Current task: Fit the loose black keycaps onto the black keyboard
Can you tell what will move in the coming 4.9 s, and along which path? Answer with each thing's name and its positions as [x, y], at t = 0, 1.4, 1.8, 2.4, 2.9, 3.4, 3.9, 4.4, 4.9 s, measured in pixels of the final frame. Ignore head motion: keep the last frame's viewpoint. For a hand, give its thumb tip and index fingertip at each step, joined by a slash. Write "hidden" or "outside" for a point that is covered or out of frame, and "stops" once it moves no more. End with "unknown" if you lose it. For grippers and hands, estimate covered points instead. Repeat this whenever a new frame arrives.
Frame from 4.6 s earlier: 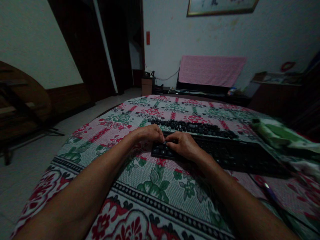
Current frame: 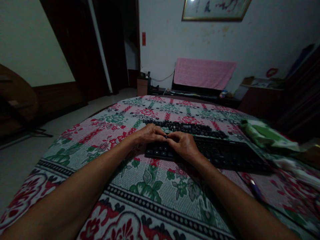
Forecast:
left hand: [164, 140]/[168, 139] [161, 141]/[162, 143] [162, 142]/[162, 144] [161, 131]/[162, 130] [158, 133]/[158, 135] [158, 133]/[158, 134] [158, 133]/[158, 134] [158, 132]/[158, 134] [159, 132]/[160, 132]
right hand: [169, 140]/[166, 137] [166, 142]/[166, 145] [166, 142]/[167, 146] [175, 133]/[172, 132] [172, 127]/[172, 125] [172, 129]/[171, 126] [172, 129]/[171, 127] stops

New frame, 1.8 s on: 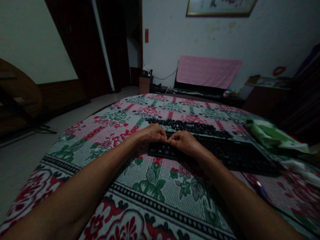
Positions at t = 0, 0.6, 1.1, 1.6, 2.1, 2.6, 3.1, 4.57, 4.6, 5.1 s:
black keycap: hidden hidden hidden hidden hidden [174, 126] [173, 125] [172, 142] stops
left hand: [166, 141]/[165, 142] [164, 129]/[165, 128] [161, 131]/[161, 134] [161, 131]/[161, 133] [161, 131]/[161, 132] [161, 131]/[161, 132] [163, 130]/[163, 130] [167, 141]/[169, 142] stops
right hand: [170, 141]/[170, 145] [179, 131]/[175, 130] [175, 126]/[175, 124] [175, 128]/[174, 125] [175, 128]/[174, 126] [175, 128]/[175, 127] [175, 128]/[174, 128] [175, 145]/[173, 144] stops

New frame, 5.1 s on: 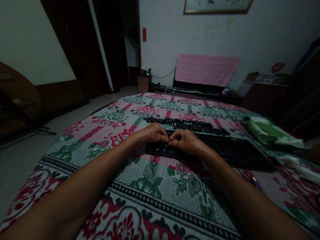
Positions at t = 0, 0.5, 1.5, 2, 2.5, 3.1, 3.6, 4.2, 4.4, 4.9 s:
right hand: [171, 144]/[170, 142] [172, 144]/[169, 142] [172, 142]/[170, 141] [171, 143]/[170, 143] [172, 143]/[170, 143] [171, 143]/[170, 144] [171, 142]/[169, 143] [179, 128]/[178, 125] [178, 128]/[176, 123] [178, 129]/[176, 127]

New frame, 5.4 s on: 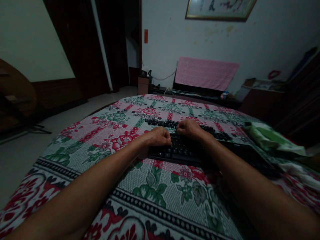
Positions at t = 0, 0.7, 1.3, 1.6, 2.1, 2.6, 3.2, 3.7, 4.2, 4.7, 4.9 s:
black keycap: [177, 129] [179, 138] [177, 144] [178, 145] [177, 144] [176, 146] [177, 145] [176, 146] hidden hidden hidden
left hand: [170, 143]/[169, 144] [179, 138]/[175, 143] [174, 137]/[173, 139] [173, 140]/[173, 142] [174, 140]/[173, 143] [176, 144]/[175, 145] [177, 145]/[175, 145] [176, 145]/[173, 145] [176, 142]/[174, 143] [170, 134]/[169, 135] [165, 135]/[166, 133]
right hand: [179, 130]/[179, 131] [182, 143]/[178, 136] [181, 148]/[176, 146] [182, 147]/[176, 145] [181, 148]/[175, 146] [179, 148]/[176, 146] [180, 147]/[175, 146] [181, 147]/[175, 146] [182, 145]/[176, 145] [212, 142]/[207, 138] [221, 147]/[218, 143]

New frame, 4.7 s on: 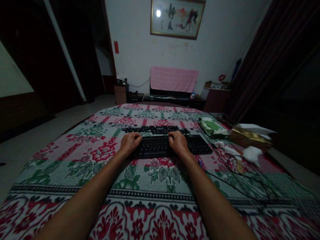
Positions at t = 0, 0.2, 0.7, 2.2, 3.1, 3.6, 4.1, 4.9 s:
black keycap: hidden hidden hidden hidden [154, 131] [149, 140] [147, 144] [147, 145]
left hand: [141, 137]/[142, 138] [138, 139]/[139, 137] [132, 142]/[137, 138] [141, 139]/[144, 137] [141, 140]/[145, 137] [141, 140]/[145, 137] [142, 141]/[145, 142] [147, 144]/[146, 145]
right hand: [171, 137]/[168, 135] [178, 140]/[177, 137] [181, 140]/[181, 139] [155, 132]/[155, 131] [155, 132]/[156, 132] [150, 142]/[148, 141] [149, 146]/[147, 144] [149, 147]/[148, 147]

